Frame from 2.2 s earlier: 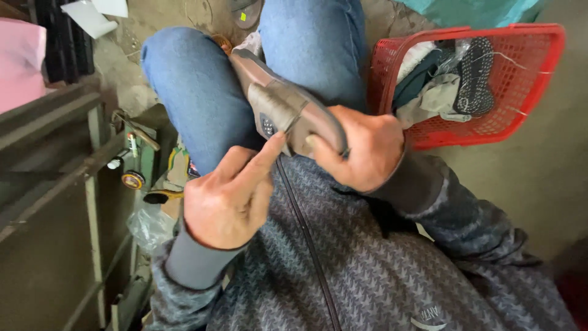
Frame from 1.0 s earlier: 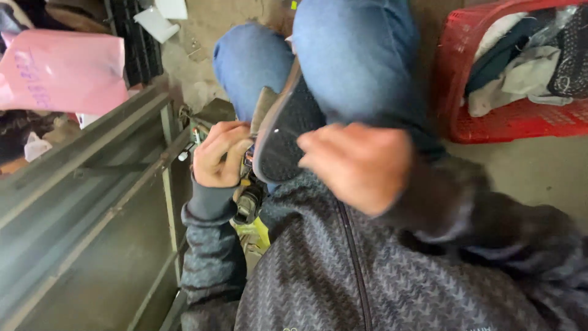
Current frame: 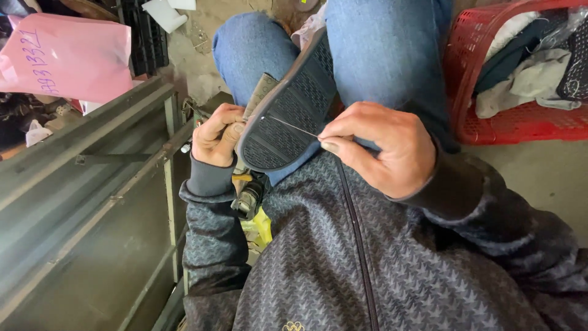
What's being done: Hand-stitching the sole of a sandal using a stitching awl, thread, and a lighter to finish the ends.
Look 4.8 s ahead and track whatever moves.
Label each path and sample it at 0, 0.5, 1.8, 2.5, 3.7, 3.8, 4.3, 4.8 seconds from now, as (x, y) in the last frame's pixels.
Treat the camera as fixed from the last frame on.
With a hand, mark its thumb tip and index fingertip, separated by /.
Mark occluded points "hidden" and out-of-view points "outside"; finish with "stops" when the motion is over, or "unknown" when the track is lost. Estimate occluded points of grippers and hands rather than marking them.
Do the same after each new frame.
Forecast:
brown slide sandal: (287, 106) (277, 104) (296, 89) (296, 89) (284, 90) (285, 90) (289, 88) (290, 86)
stitching awl: hidden hidden (286, 128) (235, 181) (271, 147) (261, 150) (258, 154) (268, 149)
thin stitching thread: (294, 127) (276, 130) (322, 110) (267, 142) (292, 120) (287, 121) stops
left hand: (245, 128)/(248, 121) (232, 138)/(236, 133) (292, 137)/(280, 131) (254, 181)/(229, 200) (273, 150)/(275, 117) (270, 141)/(268, 122) (264, 150)/(262, 142) (283, 135)/(278, 126)
right hand: (330, 145)/(325, 139) (314, 135)/(309, 130) (336, 113)/(324, 81) (331, 108)/(320, 106) (313, 157)/(312, 98) stops

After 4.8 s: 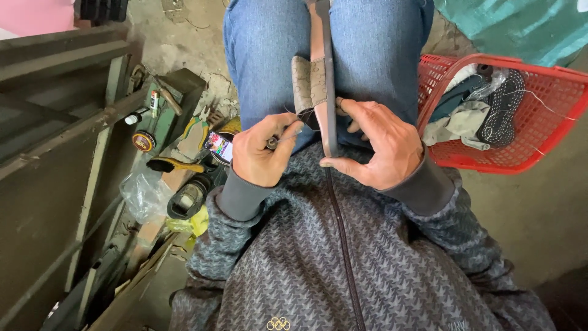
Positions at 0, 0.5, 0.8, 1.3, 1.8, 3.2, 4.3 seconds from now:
brown slide sandal: (320, 83) (324, 83) (324, 83) (346, 83) (346, 85) (298, 73) (379, 111)
stitching awl: (275, 142) (284, 144) (301, 151) (330, 153) (359, 142) hidden (297, 126)
thin stitching thread: (303, 114) (375, 107) (386, 110) (357, 124) hidden hidden hidden
left hand: (294, 131)/(292, 120) (305, 148)/(305, 149) (320, 152)/(321, 148) (350, 142)/(351, 139) (375, 131)/(371, 131) (241, 97)/(286, 53) (337, 120)/(339, 91)
right hand: (324, 160)/(342, 100) (427, 121)/(424, 127) (499, 137)/(510, 117) (366, 156)/(384, 103) (377, 156)/(391, 143) (333, 170)/(313, 173) (440, 154)/(433, 121)

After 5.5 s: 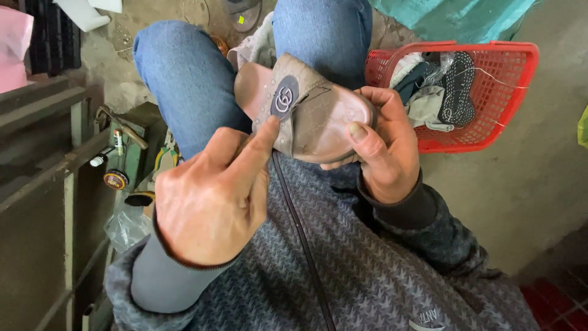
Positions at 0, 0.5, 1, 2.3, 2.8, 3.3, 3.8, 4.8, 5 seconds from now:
brown slide sandal: (305, 110) (306, 111) (302, 111) (273, 95) (245, 105) (248, 100) (251, 92) (260, 92) (256, 97)
thin stitching thread: (314, 93) (314, 93) (314, 93) hidden (288, 114) hidden hidden hidden hidden
left hand: (253, 155)/(267, 116) (266, 144)/(283, 106) (276, 147)/(292, 107) (252, 134)/(264, 122) (213, 135)/(217, 127) (224, 135)/(224, 131) (246, 138)/(217, 145) (226, 140)/(232, 123) (236, 140)/(241, 121)
right hand: (357, 133)/(358, 94) (361, 129)/(357, 93) (361, 129)/(349, 97) (279, 142)/(290, 108) (304, 128)/(306, 120) (240, 187)/(275, 113) (261, 149)/(275, 114) (275, 144)/(289, 110) (272, 146)/(288, 113)

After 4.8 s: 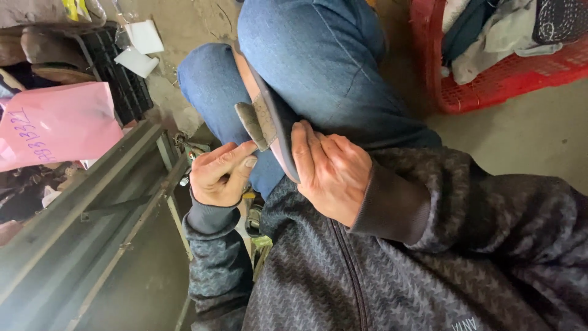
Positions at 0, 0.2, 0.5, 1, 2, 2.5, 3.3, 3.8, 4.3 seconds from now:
brown slide sandal: (266, 115) (266, 118) (267, 123) (266, 124) (248, 109) stops
stitching awl: hidden hidden hidden hidden hidden (227, 193) (228, 188) (237, 182) hidden
thin stitching thread: hidden hidden hidden (271, 172) (248, 165) (240, 162) (226, 174) (237, 158) hidden
left hand: (254, 161)/(254, 144) (262, 159)/(261, 142) (249, 160)/(252, 151) (250, 161)/(252, 154) (258, 153)/(242, 173) (238, 189)/(225, 207) (247, 176)/(227, 199) (252, 170)/(255, 162) (272, 161)/(280, 157)
right hand: (295, 157)/(300, 123) (293, 160)/(299, 126) (280, 194)/(283, 138) (304, 183)/(298, 181) (286, 152)/(275, 143) (300, 130)/(279, 124) (245, 175)/(223, 165) (248, 174)/(241, 180) (226, 161)/(222, 151)

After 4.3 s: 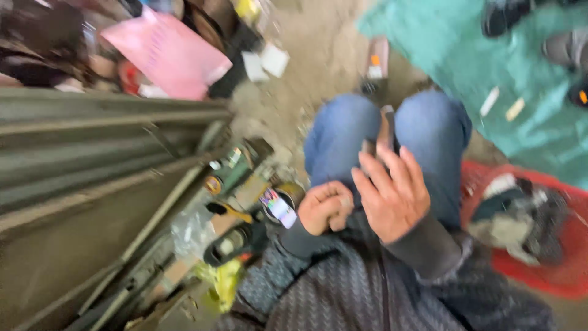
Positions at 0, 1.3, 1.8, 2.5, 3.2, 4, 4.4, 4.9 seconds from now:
brown slide sandal: (381, 143) (381, 143) (381, 143) (381, 143) (381, 143) (382, 161) (413, 193) (396, 166)
stitching awl: hidden hidden hidden (331, 197) (326, 195) (335, 196) (388, 192) (400, 215)
left hand: (343, 200)/(350, 201) (344, 189)/(342, 202) (347, 199)/(367, 183) (351, 190)/(353, 186) (344, 181)/(348, 184) (356, 184)/(360, 184) (414, 183)/(417, 183) (414, 202)/(408, 186)
right hand: (359, 175)/(355, 167) (381, 183)/(380, 181) (372, 204)/(376, 199) (410, 195)/(401, 175) (421, 186)/(430, 164) (377, 198)/(397, 166) (452, 195)/(452, 164) (425, 187)/(431, 177)

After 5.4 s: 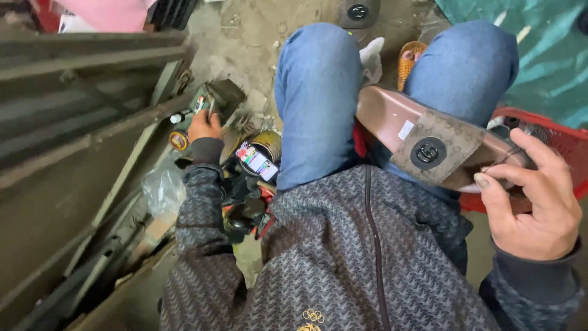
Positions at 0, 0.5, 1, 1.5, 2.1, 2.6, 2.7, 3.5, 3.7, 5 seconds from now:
brown slide sandal: (439, 143) (448, 148) (469, 145) (484, 146) (462, 135) (442, 135) (439, 133) (432, 137) (425, 133) (410, 146)
white lighter with red button: (199, 104) (202, 100) (235, 102) outside outside (565, 239) (568, 242) (479, 223) (460, 216) (446, 245)
left hand: (214, 116)/(210, 112) (204, 112)/(200, 107) (223, 100)/(211, 104) (411, 161)/(420, 173) (411, 152)/(409, 178) (416, 156)/(414, 178) (418, 157)/(416, 180) (405, 164)/(402, 164) (376, 164)/(383, 158) (384, 169)/(389, 182)
right hand: (486, 179)/(494, 172) (495, 185)/(506, 180) (511, 200)/(521, 193) (502, 187)/(498, 189) (489, 188)/(478, 197) (464, 184)/(458, 192) (464, 182)/(455, 189) (446, 191)/(444, 196) (531, 209)/(532, 201) (387, 182)/(429, 165)

